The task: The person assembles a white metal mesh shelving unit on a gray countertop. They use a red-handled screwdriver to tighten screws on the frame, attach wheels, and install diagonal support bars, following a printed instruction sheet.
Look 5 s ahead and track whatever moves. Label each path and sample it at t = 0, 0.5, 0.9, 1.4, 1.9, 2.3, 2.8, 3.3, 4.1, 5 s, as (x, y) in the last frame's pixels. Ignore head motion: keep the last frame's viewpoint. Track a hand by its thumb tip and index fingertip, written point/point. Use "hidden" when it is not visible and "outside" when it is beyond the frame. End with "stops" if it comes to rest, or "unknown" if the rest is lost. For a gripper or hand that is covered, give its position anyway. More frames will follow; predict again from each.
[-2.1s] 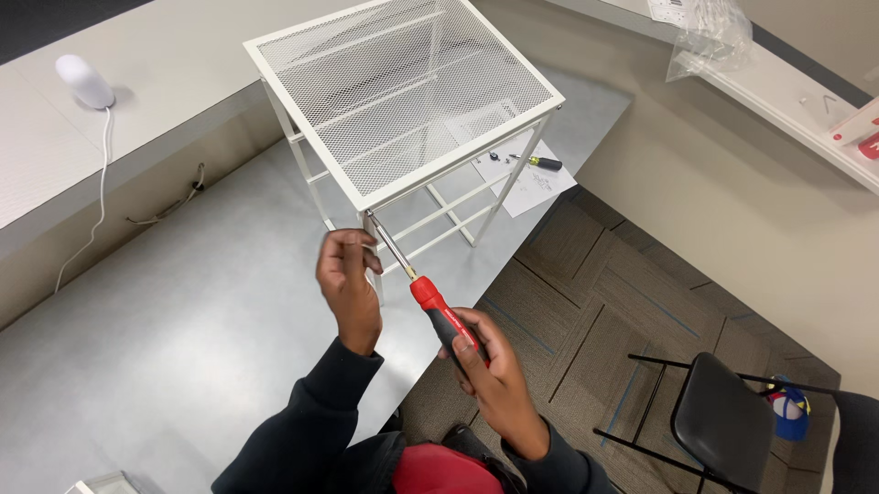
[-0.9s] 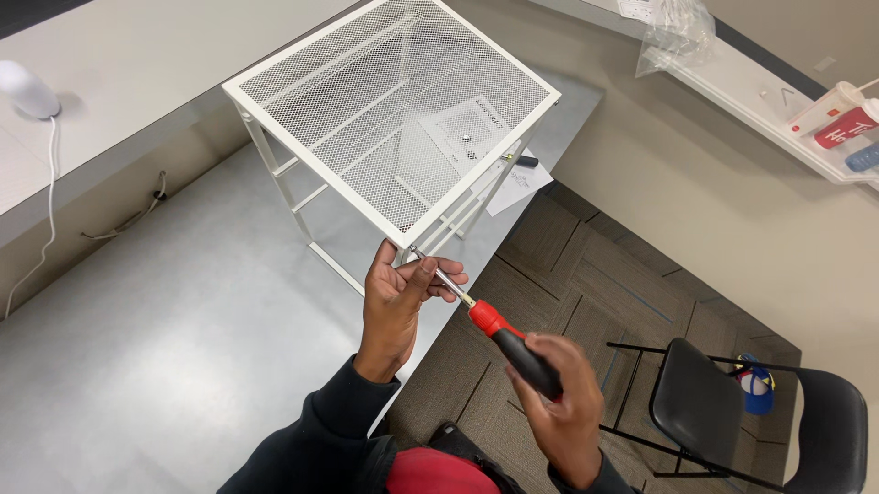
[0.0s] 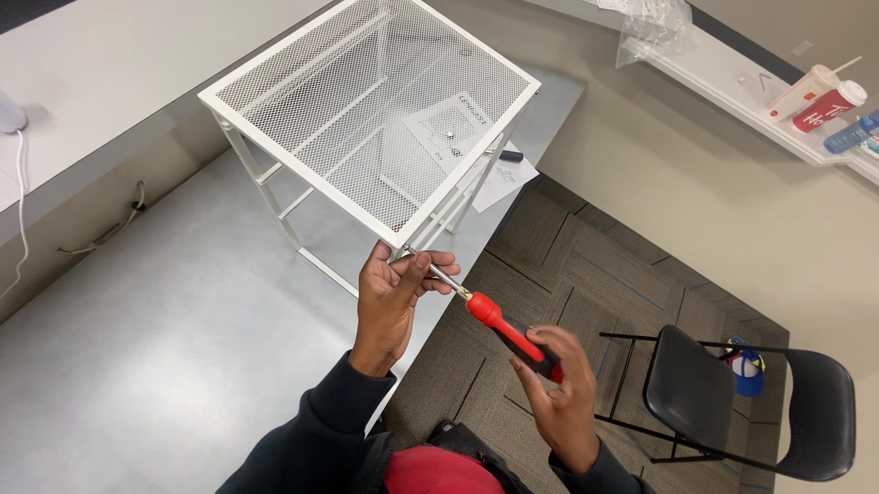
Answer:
red-handled screwdriver: (486, 312) (490, 311) (491, 308) (486, 302) (485, 304) (482, 302) (482, 292) (481, 295) (477, 294) (473, 293)
left hand: (425, 255)/(405, 253) (443, 266)/(411, 245) (445, 265)/(412, 236) (439, 258)/(406, 250) (438, 257)/(408, 252) (435, 252)/(406, 246) (427, 249)/(401, 247) (420, 246)/(393, 245) (417, 244)/(397, 236) (413, 240)/(402, 230)
right hand: (516, 361)/(531, 336) (521, 365)/(537, 339) (518, 365)/(539, 339) (554, 336)/(537, 307) (550, 332)/(521, 314) (543, 330)/(512, 319) (524, 339)/(533, 314) (517, 343)/(538, 329) (511, 343)/(521, 322) (520, 338)/(511, 301)

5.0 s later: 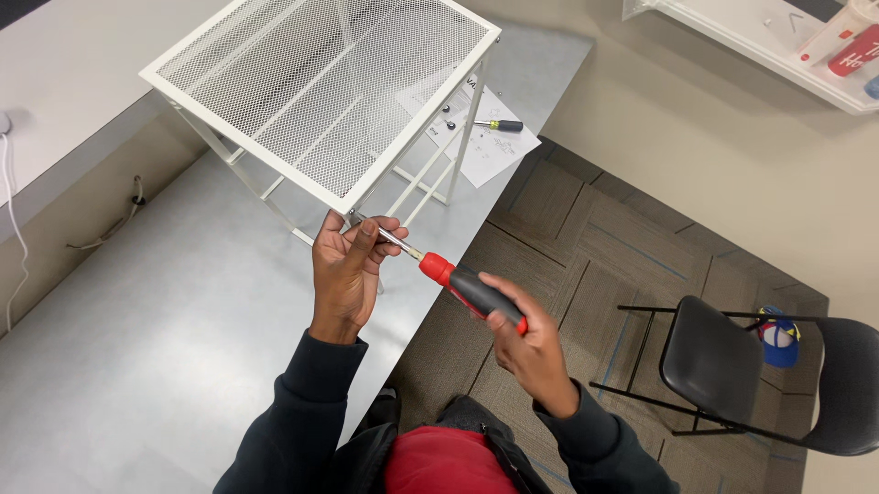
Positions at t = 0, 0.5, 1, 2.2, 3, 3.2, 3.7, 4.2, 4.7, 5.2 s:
red-handled screwdriver: (442, 272) (455, 313) (531, 317) (522, 195) (503, 112) (495, 112) (495, 104) stops
white metal shelving frame with mesh top: (336, 134) (332, 129) (332, 129) (332, 129) (332, 129) (332, 129) (332, 129) (332, 129) (336, 96) (341, 106)
left hand: (373, 221)/(365, 211) (393, 260)/(331, 220) (438, 279)/(411, 256) (424, 198)/(416, 188) (403, 203)/(407, 185) (415, 194)/(411, 199) (416, 108)/(393, 91) (398, 267)/(399, 256) (233, 197)/(237, 195) (245, 202)/(281, 203)
right hand: (491, 317)/(484, 278) (507, 346)/(483, 324) (558, 361)/(538, 338) (546, 206)/(538, 204) (526, 109)/(519, 114) (518, 113)/(513, 118) (504, 110)/(509, 105) (450, 184)/(443, 182) (396, 223)/(399, 223) (406, 205)/(407, 211)

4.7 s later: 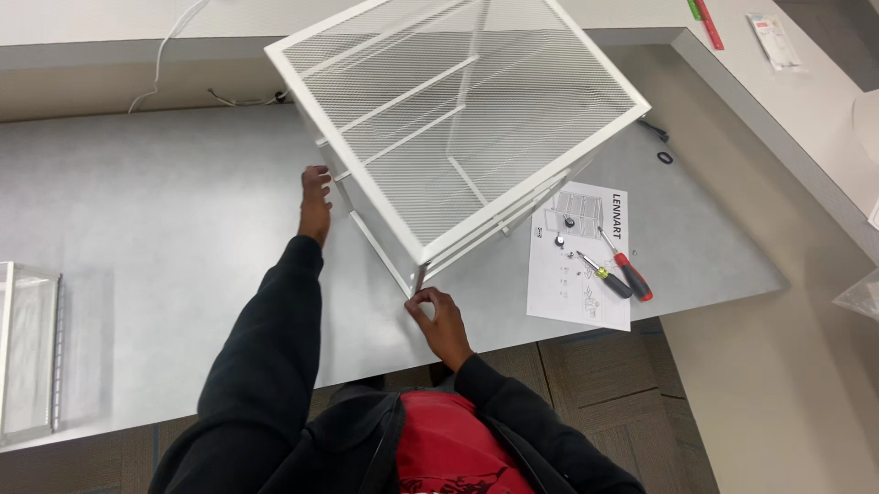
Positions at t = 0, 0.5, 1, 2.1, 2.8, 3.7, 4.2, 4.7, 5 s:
white metal shelving frame with mesh top: (446, 165) (449, 174) (443, 179) (335, 207) (351, 204) (354, 180) (368, 179) (392, 188) (402, 177)
left hand: (311, 168)/(325, 165) (322, 176)/(352, 197) (310, 214)/(338, 233) (243, 250)/(267, 264) (278, 211)/(291, 216) (284, 199)/(291, 194) (283, 187)/(288, 194) (338, 242)/(291, 200) (335, 262)/(300, 217)
right hand: (405, 301)/(412, 302) (436, 291)/(432, 297) (505, 274)/(483, 294) (463, 232)/(455, 249) (450, 190)/(441, 204) (453, 169)/(446, 182) (450, 200)/(454, 190) (471, 221)/(465, 219) (475, 217)/(470, 222)

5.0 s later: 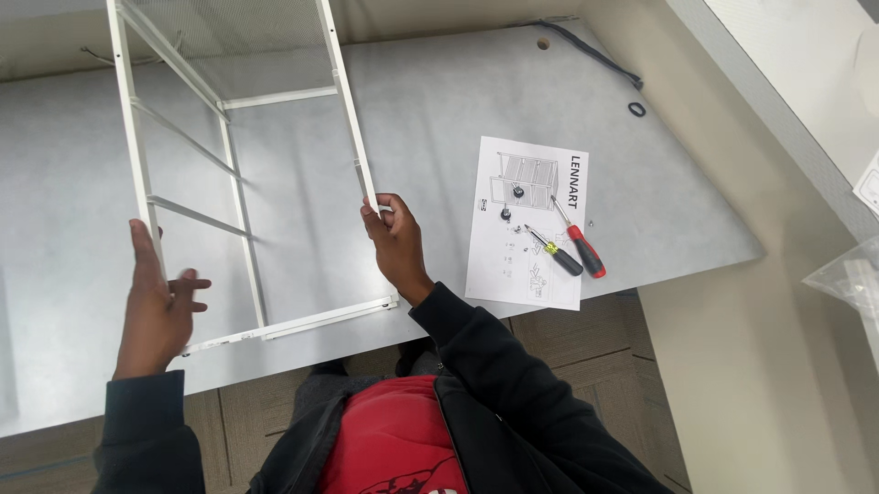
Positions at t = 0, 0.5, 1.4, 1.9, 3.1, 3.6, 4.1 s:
white metal shelving frame with mesh top: (254, 165) (255, 163) (264, 170) (267, 170) (270, 164) (272, 168) (277, 168)
small black caster wheel: (505, 214) (492, 215) (447, 259) (401, 322) (401, 316) stops
left hand: (188, 271)/(130, 221) (162, 270)/(129, 218) (162, 269)/(130, 220) (309, 303)/(305, 278) (408, 322)/(392, 293) (407, 321)/(389, 294) (393, 306)/(378, 294)
right hand: (365, 206)/(364, 209) (484, 220)/(487, 215) (449, 261)/(445, 249) (402, 325)/(402, 321) (399, 308)/(397, 311) (400, 310)/(399, 306) (514, 236)/(518, 229)

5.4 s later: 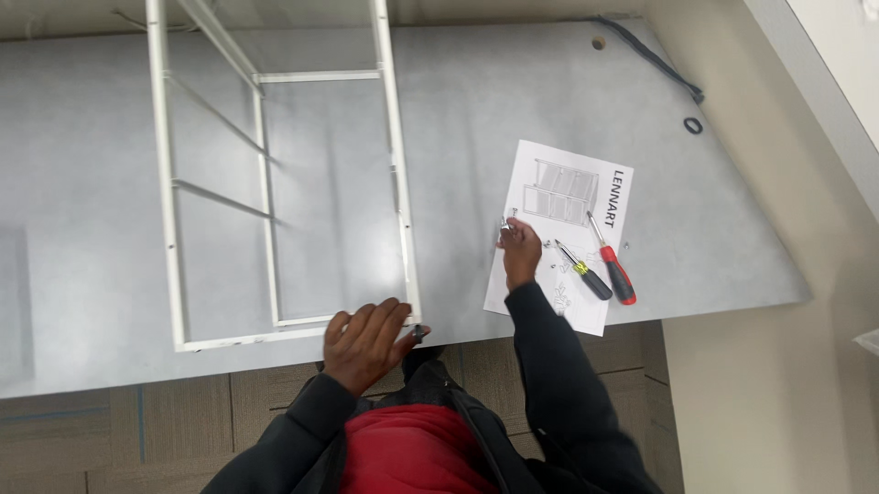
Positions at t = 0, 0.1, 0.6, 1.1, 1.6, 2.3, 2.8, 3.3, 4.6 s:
small black caster wheel: (505, 228) (496, 243) (391, 343) (225, 391) (185, 373) (195, 363) (190, 364) (185, 362) (165, 368)
left hand: (421, 327)/(406, 306) (421, 325)/(407, 303) (393, 367)/(396, 320) (263, 394)/(263, 363) (209, 383)/(187, 331) (211, 373)/(205, 327) (224, 368)/(216, 325) (211, 364)/(208, 331) (190, 363)/(180, 321)
right hand: (505, 228)/(508, 219) (502, 239)/(500, 230) (416, 344)/(421, 321) (276, 371)/(268, 362) (232, 351)/(216, 351) (238, 343)/(225, 343) (250, 338)/(238, 339) (244, 342)/(232, 341) (232, 342)/(218, 348)

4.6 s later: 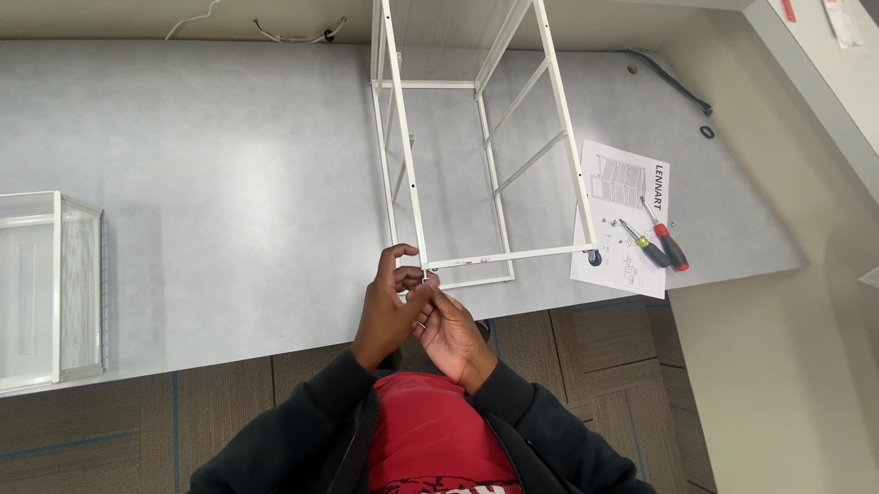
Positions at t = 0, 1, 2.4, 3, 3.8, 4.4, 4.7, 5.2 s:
white metal shelving frame with mesh top: (474, 123) (468, 126) (476, 121) (468, 129) (478, 153) (467, 166) stops
small black caster wheel: (595, 257) (595, 257) (595, 257) (606, 255) (599, 279) (591, 302) hidden hidden
left hand: (428, 286)/(413, 253) (434, 301)/(437, 263) (470, 276)/(467, 257) (547, 265)/(540, 254) (519, 296)/(525, 280) (321, 458)/(325, 429) outside/(219, 476) outside/(35, 479)
right hand: (430, 281)/(418, 288) (431, 280)/(415, 284) (497, 288)/(483, 284) (591, 258)/(569, 255) (594, 234)/(588, 211) (369, 378)/(353, 371) (258, 440)/(247, 439) outside

